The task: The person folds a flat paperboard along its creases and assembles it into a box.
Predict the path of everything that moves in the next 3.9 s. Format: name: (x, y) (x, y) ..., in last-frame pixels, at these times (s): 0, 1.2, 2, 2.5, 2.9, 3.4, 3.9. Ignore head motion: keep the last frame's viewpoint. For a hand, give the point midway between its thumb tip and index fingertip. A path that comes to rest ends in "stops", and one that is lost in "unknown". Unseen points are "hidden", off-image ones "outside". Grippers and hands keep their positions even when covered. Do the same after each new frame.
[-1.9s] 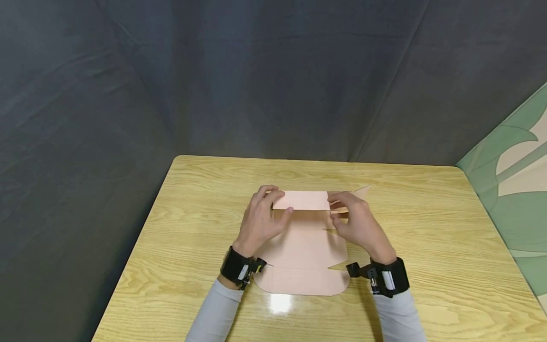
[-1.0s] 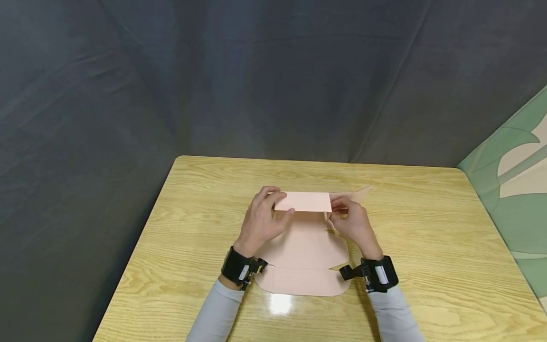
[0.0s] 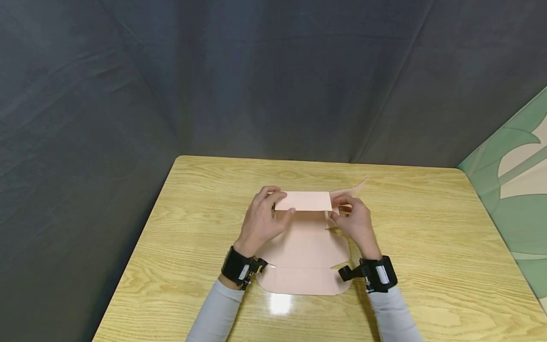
right hand: (339, 209) (339, 210) (340, 204) (344, 203) (344, 204) (345, 202) (351, 205)

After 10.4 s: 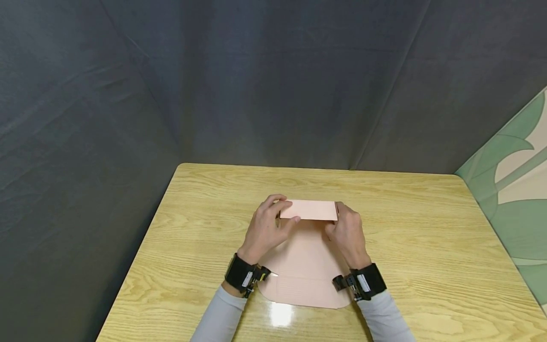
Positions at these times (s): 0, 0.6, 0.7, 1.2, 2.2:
right hand: (340, 216) (341, 216) (341, 216) (341, 214) (338, 205)

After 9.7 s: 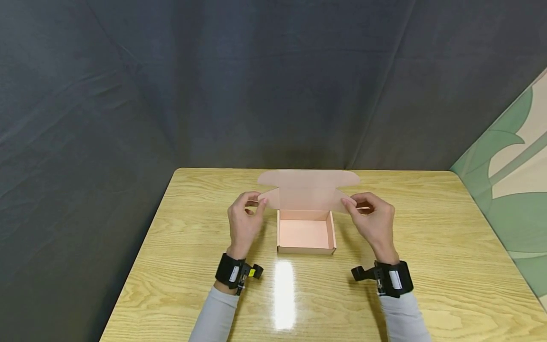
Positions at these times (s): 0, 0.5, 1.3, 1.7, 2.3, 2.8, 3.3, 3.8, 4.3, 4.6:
left hand: (271, 197) (274, 200) (281, 202) (285, 201) (285, 203) (286, 203) (287, 205) (288, 207) (290, 212) (290, 215)
right hand: (353, 200) (348, 204) (347, 202) (345, 203) (343, 205) (343, 206) (342, 207) (339, 211) (340, 215) (345, 220)

